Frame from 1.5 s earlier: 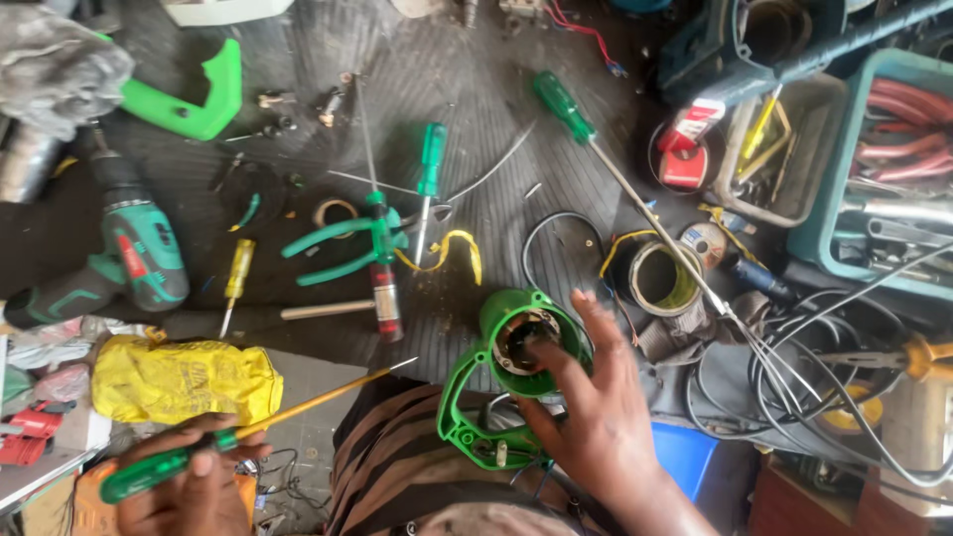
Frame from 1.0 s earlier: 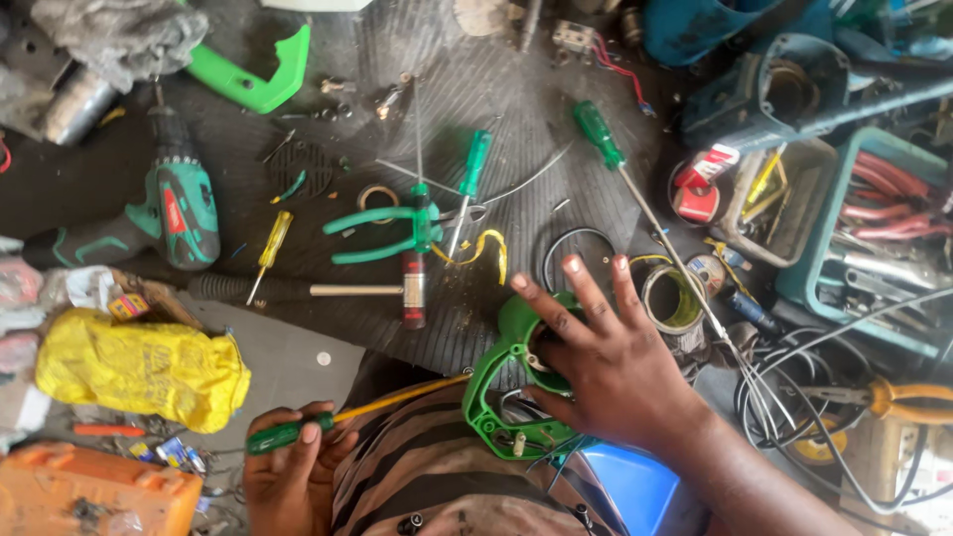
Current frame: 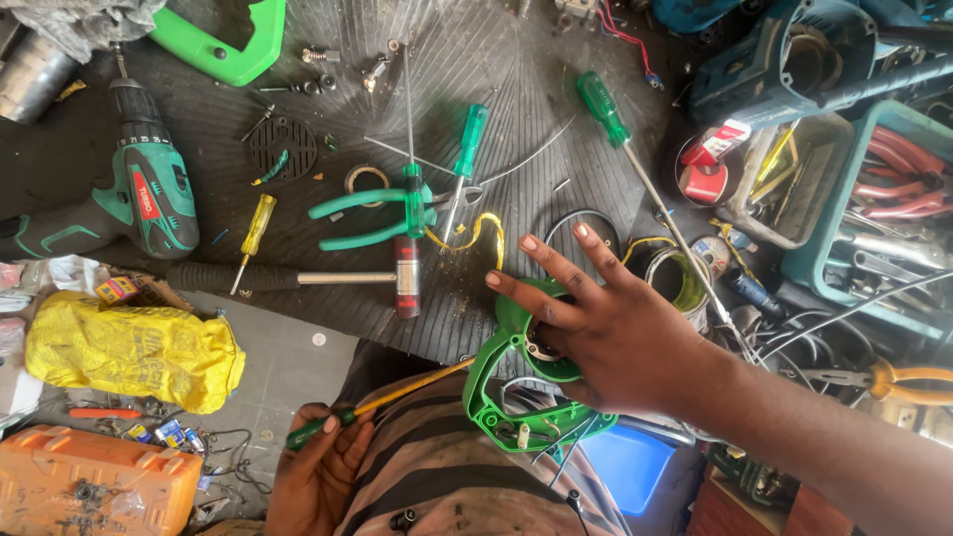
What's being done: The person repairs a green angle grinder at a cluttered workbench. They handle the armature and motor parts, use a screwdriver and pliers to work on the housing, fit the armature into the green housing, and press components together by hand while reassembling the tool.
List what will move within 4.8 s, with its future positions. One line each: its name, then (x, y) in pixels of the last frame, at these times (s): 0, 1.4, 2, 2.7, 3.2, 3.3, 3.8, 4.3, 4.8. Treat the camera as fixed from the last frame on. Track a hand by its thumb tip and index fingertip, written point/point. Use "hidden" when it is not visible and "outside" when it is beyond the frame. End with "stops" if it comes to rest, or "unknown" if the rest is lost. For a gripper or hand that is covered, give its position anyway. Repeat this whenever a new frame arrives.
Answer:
yellow-shaft screwdriver with green handle: (380, 400) (408, 394) (398, 403) (431, 154) (449, 188) stops
thin steel-shaft screwdriver with dark green handle: (411, 155) (411, 155) (411, 155) (411, 155) (411, 155) (411, 155) (425, 216) (392, 430) (407, 421)
left hand: (327, 420)/(326, 414) (393, 421)/(402, 392) (375, 433)/(390, 409) (456, 211)/(421, 171) (444, 236)/(430, 207) (483, 242)/(459, 201) (414, 299)/(403, 259) (353, 489)/(355, 444) (379, 472)/(382, 428)
right hand: (561, 390)/(538, 337) (567, 376)/(530, 333) (574, 379)/(540, 336) (566, 389)/(538, 358) (570, 376)/(544, 349) (564, 387)/(542, 361) (567, 389)/(550, 358) (527, 414)/(523, 368) (525, 413)/(524, 371)

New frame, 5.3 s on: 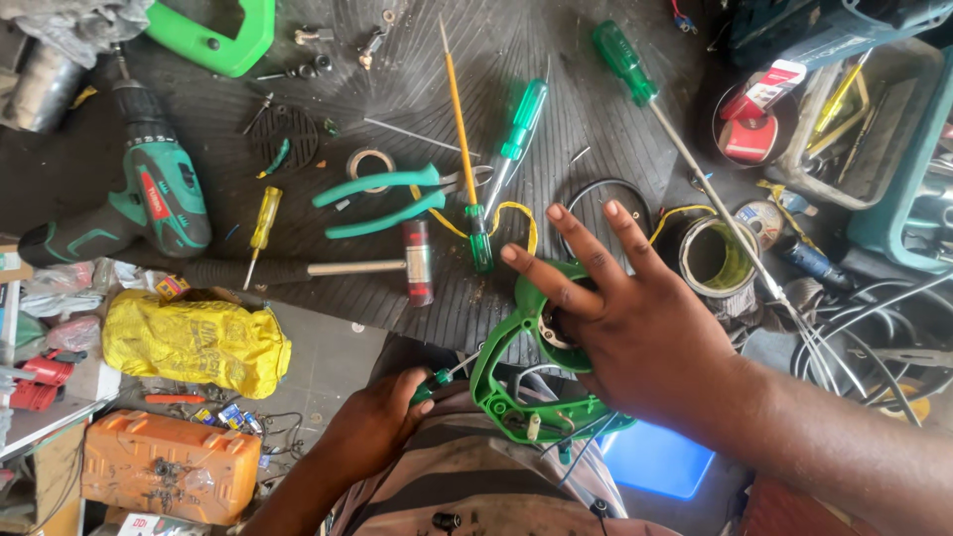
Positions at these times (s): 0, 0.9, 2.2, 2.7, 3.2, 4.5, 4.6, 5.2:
green motor housing: (539, 360) (567, 340) (542, 313) stops
yellow-shaft screwdriver with green handle: (465, 152) (465, 152) (465, 152) (431, 148) (529, 346) (527, 292) (519, 299) (525, 291)
thin steel-shaft screwdriver with dark green handle: (450, 372) (464, 351) (435, 395) hidden hidden hidden hidden hidden
large long screwdriver with green handle: (677, 141) (677, 141) (677, 141) (641, 127) (866, 400) (715, 314) (691, 302) (713, 351)
left hand: (428, 408)/(422, 374) (447, 384)/(443, 352) (353, 286)/(394, 267) (390, 245)/(417, 223) (547, 455)/(560, 398) (656, 81)/(687, 86) (655, 90)/(669, 122) (653, 106)/(647, 138)
right hand: (574, 357)/(559, 316) (658, 353)/(708, 280) (587, 241)/(590, 229) (632, 160)/(674, 134) outside (722, 159)/(666, 176) (711, 147)/(659, 172) (744, 196)/(700, 193)

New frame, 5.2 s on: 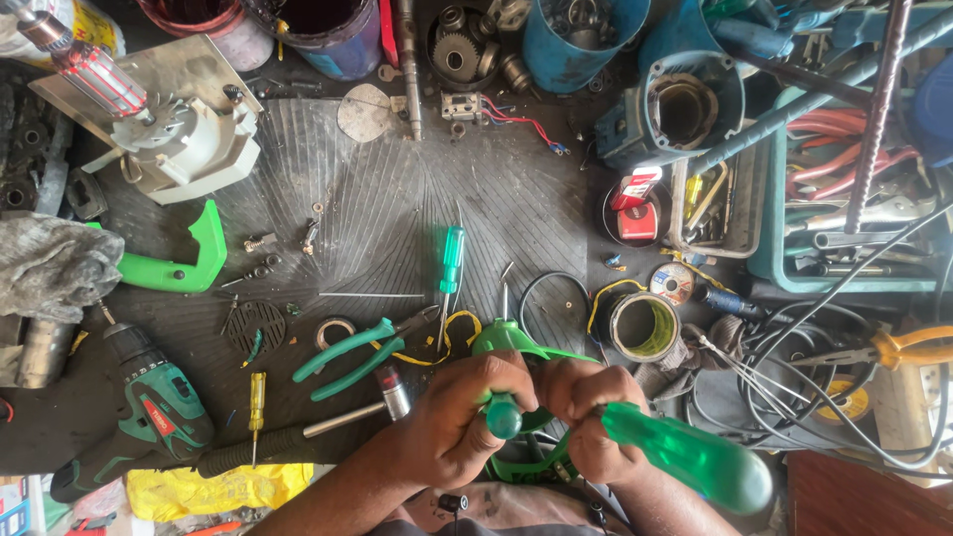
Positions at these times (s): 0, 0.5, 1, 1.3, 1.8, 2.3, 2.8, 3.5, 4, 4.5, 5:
yellow-shaft screwdriver with green handle: (502, 415) (505, 410) (519, 418) (522, 416) (522, 413) (527, 398) (508, 394) (520, 415) (515, 399) (518, 404) (515, 409)
large long screwdriver with green handle: (655, 442) (663, 440) (677, 437) (678, 444) (658, 440) (653, 427) (671, 435) (656, 433) stops
left hand: (507, 433)/(524, 400) (509, 427)/(526, 395) (523, 440)/(535, 400) (523, 437)/(537, 398) (521, 434)/(535, 398) (531, 410)/(536, 392) (519, 402)/(529, 382) (532, 423)/(535, 397) (527, 403)/(530, 388) (525, 411)/(532, 390) (520, 415)/(528, 391)
right hand: (595, 423)/(575, 407) (608, 431)/(580, 411) (622, 429)/(589, 408) (621, 430)/(590, 412) (586, 412)/(578, 412) (602, 413)/(576, 405) (619, 427)/(582, 406) (610, 422)/(577, 405) (616, 425)/(579, 406) (613, 426)/(578, 405) (603, 422)/(574, 405)

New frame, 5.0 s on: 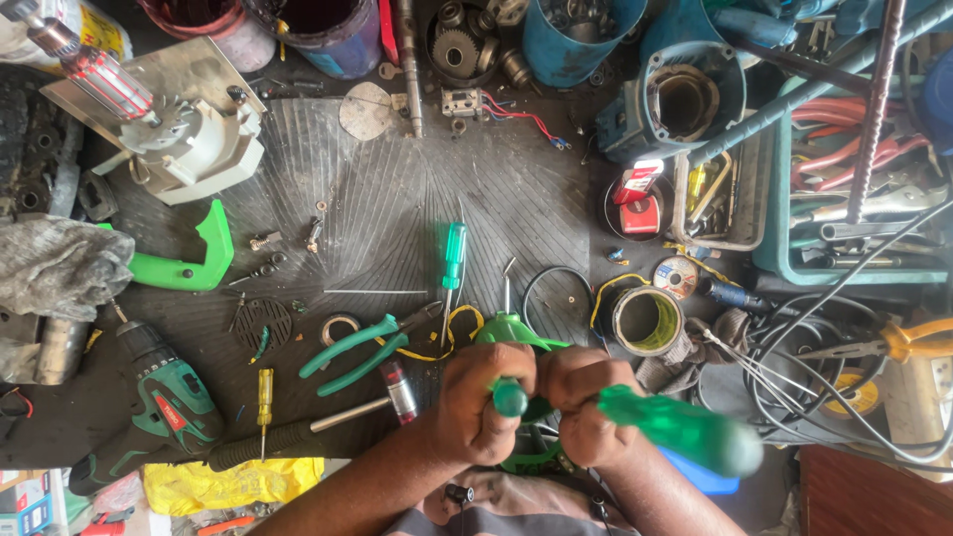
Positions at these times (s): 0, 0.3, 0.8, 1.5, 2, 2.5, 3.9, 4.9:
yellow-shaft screwdriver with green handle: (509, 398) (508, 392) (520, 409) (524, 399) (491, 393) (501, 363) (515, 396) outside
left hand: (514, 404)/(524, 381) (517, 401)/(526, 380) (526, 413)/(531, 391) (524, 406)/(531, 385) (499, 409)/(518, 378) (509, 383)/(525, 359) (521, 399)/(526, 381) outside
right hand: (598, 411)/(571, 395) (591, 406)/(566, 393) (589, 392)/(575, 394) (596, 400)/(568, 393) (607, 406)/(571, 394) (605, 405)/(569, 389) (601, 410)/(567, 395) (931, 431)/(890, 414)

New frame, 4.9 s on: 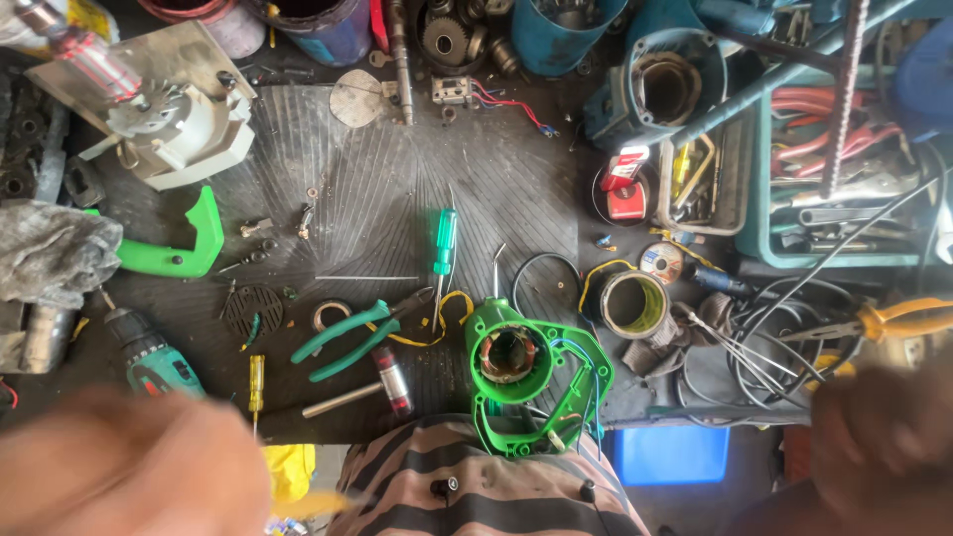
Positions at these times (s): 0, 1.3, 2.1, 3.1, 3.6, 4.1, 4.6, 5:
green motor housing: (530, 375) (570, 391) (550, 413) (537, 388) (537, 388) (537, 388) (558, 407) (596, 378)
yellow-shaft screwdriver with green handle: (305, 506) hidden (247, 329) (279, 272) stops
thin steel-shaft screwdriver with dark green handle: hidden (405, 480) (378, 249) (364, 251) stops
large long screwdriver with green handle: hidden (633, 296) (602, 297) (318, 268) (302, 270) stops
armature with metal gear case and base plate: (152, 104) (152, 104) (152, 104) (152, 104) (152, 104) (158, 112) (339, 374) (462, 458)
left hand: outside/(217, 503) outside (310, 396)/(294, 370) (192, 373)/(191, 359) outside (6, 132)/outside outside/(249, 518) outside
right hand: (890, 370)/(854, 359) (652, 391)/(644, 377) (583, 420)/(596, 406) (546, 493)/(580, 468) (592, 508)/(604, 470) (619, 451)/(595, 416) (644, 533)/(579, 496) (665, 439)/(630, 426)

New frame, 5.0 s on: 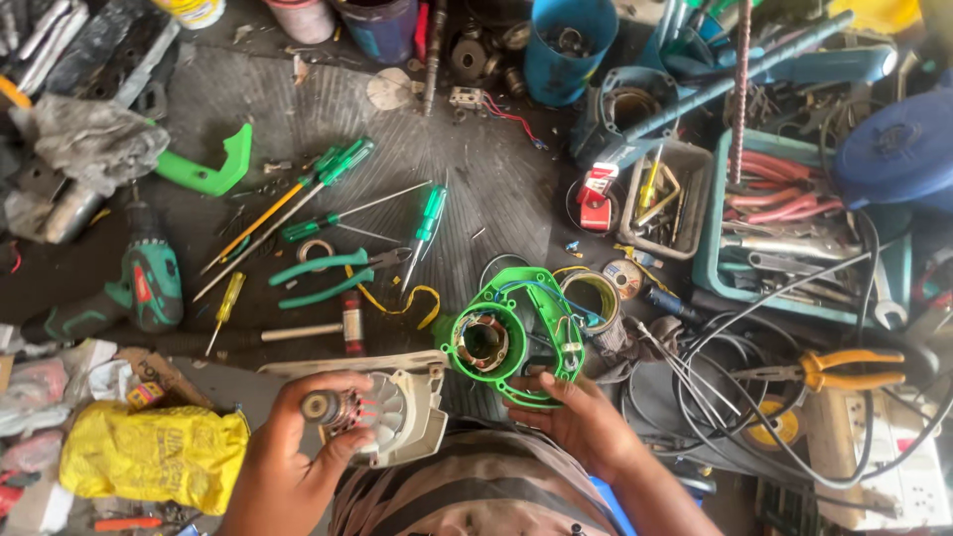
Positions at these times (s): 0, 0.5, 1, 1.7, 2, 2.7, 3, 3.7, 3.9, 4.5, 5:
green motor housing: (514, 335) (530, 369) (576, 371) (594, 351) (588, 376) (588, 376) (588, 376) (552, 452) (535, 474) (509, 493) (569, 468)
armature with metal gear case and base plate: (375, 408) (407, 373) (430, 358) (410, 361) (401, 363) (413, 390) (420, 383) (419, 382) (425, 379) (440, 342) (440, 366)
left hand: (365, 429)/(348, 386) (411, 429)/(380, 393) (416, 416)/(402, 374) (402, 361)/(391, 322) (363, 366)/(345, 328) (416, 449)/(411, 405) (423, 439)/(406, 404) (389, 472)/(376, 396) (373, 468)/(366, 392) (387, 443)/(367, 375) (343, 456)/(336, 398)
right hand: (554, 376)/(530, 373) (572, 421)/(554, 421) (608, 428)/(593, 417) (557, 424)/(570, 371) (486, 452)/(486, 402) (478, 407)/(461, 378) (478, 405)/(466, 380) (472, 526)/(487, 444) outside/(495, 503) outside/(561, 494) (594, 488)/(604, 474)

